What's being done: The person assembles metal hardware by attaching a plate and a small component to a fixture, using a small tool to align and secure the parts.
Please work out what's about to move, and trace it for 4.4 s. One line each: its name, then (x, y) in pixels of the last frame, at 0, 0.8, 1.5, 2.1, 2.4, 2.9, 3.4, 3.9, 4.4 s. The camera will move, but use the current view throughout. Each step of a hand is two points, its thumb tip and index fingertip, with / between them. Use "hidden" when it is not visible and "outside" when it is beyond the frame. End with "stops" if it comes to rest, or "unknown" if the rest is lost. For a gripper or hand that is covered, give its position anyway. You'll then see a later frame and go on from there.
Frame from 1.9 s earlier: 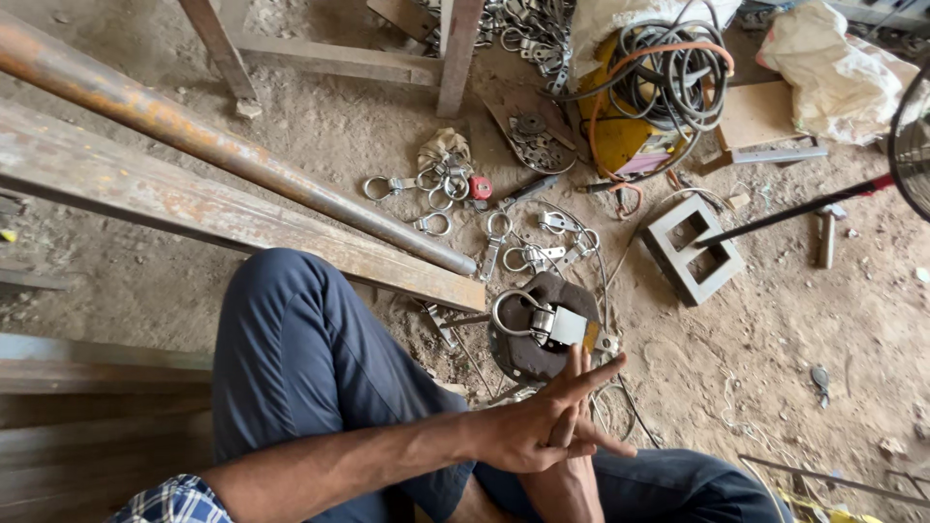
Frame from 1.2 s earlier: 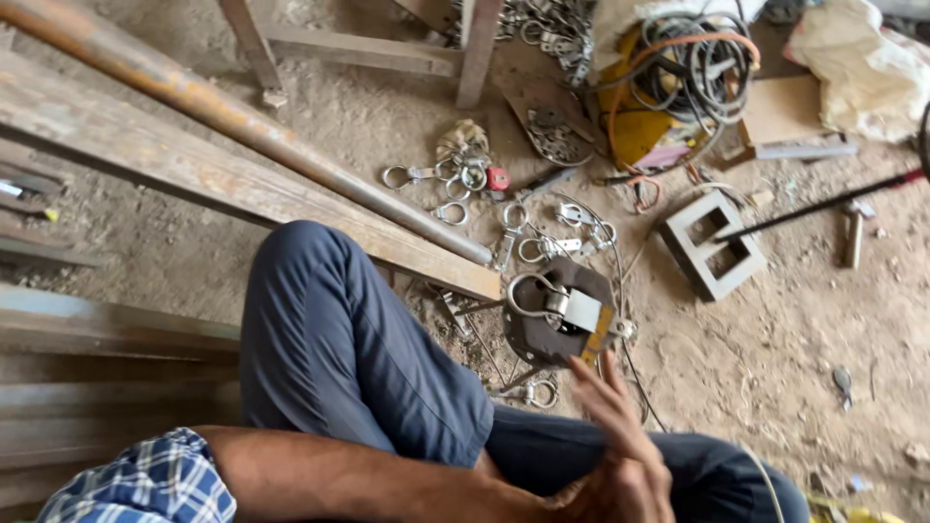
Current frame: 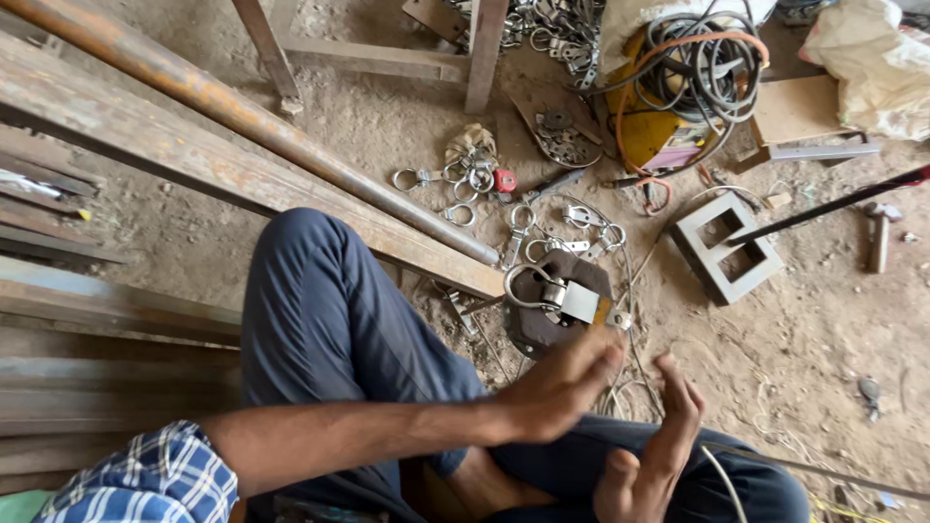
left hand: (633, 413)/(612, 336) (628, 422)/(621, 396) (633, 444)/(616, 402) (600, 408)/(625, 408) (539, 367)/(547, 379) (550, 384)/(571, 357) (555, 386)/(566, 386) (558, 378)/(554, 379) (551, 386)/(559, 369)
right hand: (604, 444)/(644, 383) (550, 440)/(575, 391) (585, 433)/(573, 412) (648, 432)/(570, 418) (659, 423)/(567, 418) (606, 377)/(575, 376) (630, 393)/(549, 359) (609, 386)/(521, 352) (612, 396)/(548, 361)

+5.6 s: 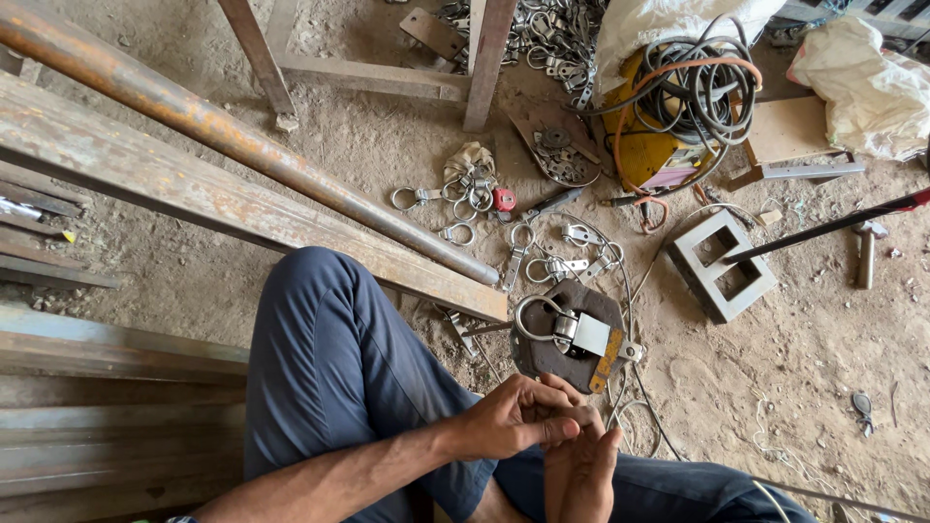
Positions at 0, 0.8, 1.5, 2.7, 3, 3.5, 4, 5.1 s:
rusty yellow metal strip: (606, 360) (606, 360) (606, 360) (606, 360) (606, 360) (599, 341) (629, 341) (654, 343)
left hand: (572, 435)/(583, 432) (578, 422)/(591, 395) (578, 415)/(571, 418) (565, 431)/(558, 422) (573, 442)/(575, 416) (583, 342)/(589, 314) (581, 343)/(586, 321) (590, 343)/(589, 321)
right hand: (626, 433)/(556, 411) (666, 429)/(576, 398) (613, 422)/(544, 388) (509, 438)/(536, 375) (518, 441)/(548, 379) (601, 351)/(625, 336) (615, 348)/(654, 326) (655, 337)/(667, 328)

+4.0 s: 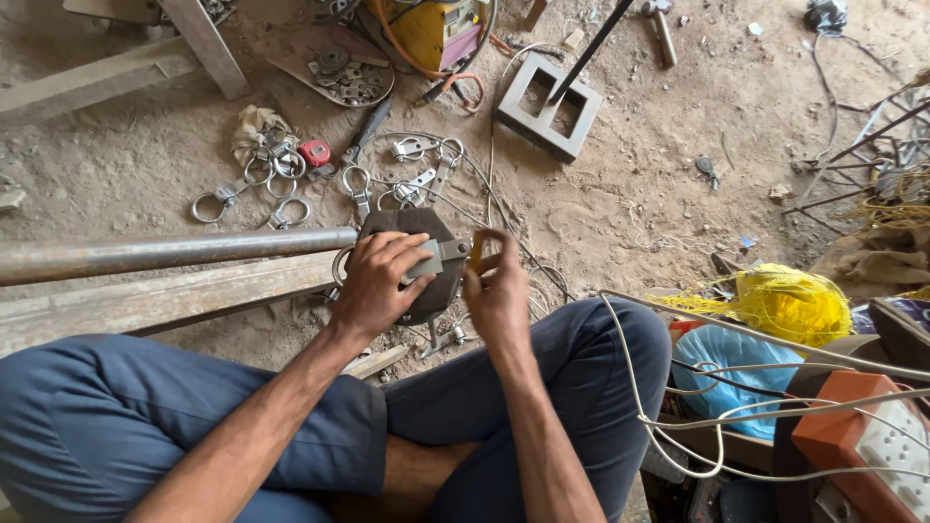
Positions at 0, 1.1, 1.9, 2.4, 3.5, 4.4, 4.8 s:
rusty yellow metal strip: (475, 256) (495, 249) (492, 247) (471, 240) (446, 253) (459, 269) (504, 257)
right hand: (465, 270)/(492, 229) (491, 243)/(502, 227) (489, 241)/(500, 224) (472, 245)/(475, 233) (446, 261)/(445, 246) (461, 273)/(464, 259) (497, 252)/(504, 245)

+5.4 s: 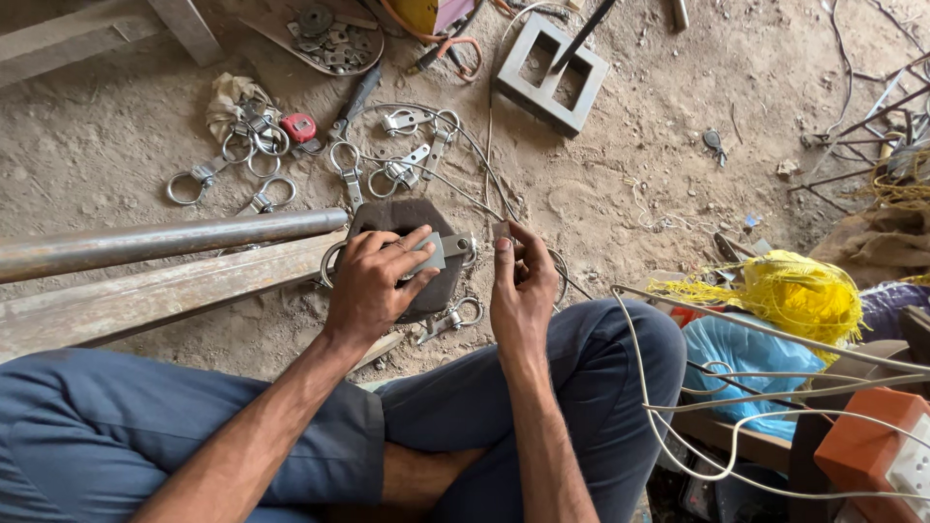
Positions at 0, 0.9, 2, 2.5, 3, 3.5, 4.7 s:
rusty yellow metal strip: (501, 243) (490, 243) (473, 246) (452, 258) (450, 257) (449, 257) hidden
right hand: (502, 239)/(507, 226) (488, 244)/(490, 233) (471, 248)/(471, 236) (451, 260)/(452, 248) (450, 258)/(452, 249) (448, 259)/(451, 249) (445, 253)/(446, 239)

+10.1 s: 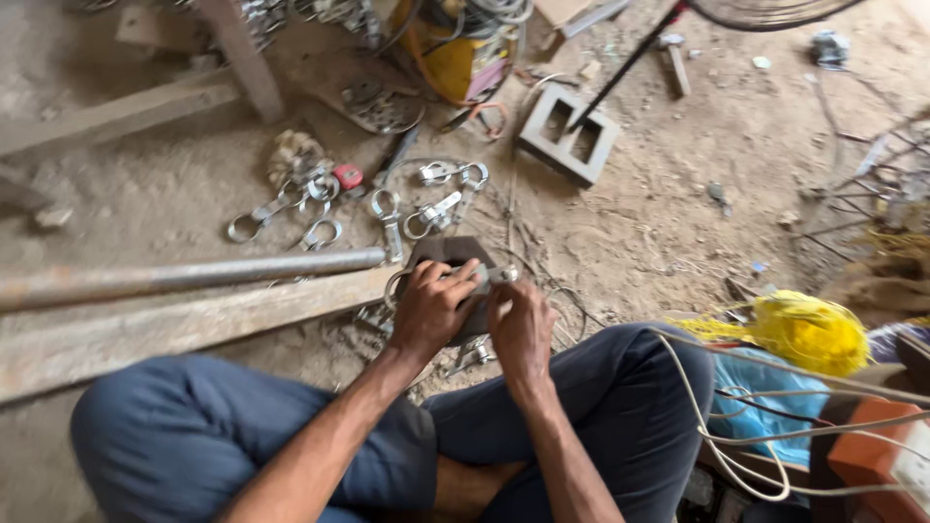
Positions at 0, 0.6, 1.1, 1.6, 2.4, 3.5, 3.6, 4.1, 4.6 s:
small square silver metal plate: (474, 279) (477, 282) (478, 280) (478, 279) (477, 284) hidden hidden outside outside
rusty yellow metal strip: hidden hidden hidden hidden hidden (645, 451) (646, 470) (672, 489) (681, 497)
left hand: (479, 298)/(476, 276) (480, 299)/(479, 277) (481, 298)/(479, 276) (481, 301)/(479, 275) (486, 301)/(478, 280) outside outside outside outside
right hand: (493, 289)/(494, 282) (495, 287)/(494, 282) (495, 287)/(495, 280) (494, 288)/(494, 279) (510, 309)/(508, 295) (645, 427)/(648, 391) (644, 446)/(648, 415) (651, 466)/(648, 449) (578, 504)/(569, 484)

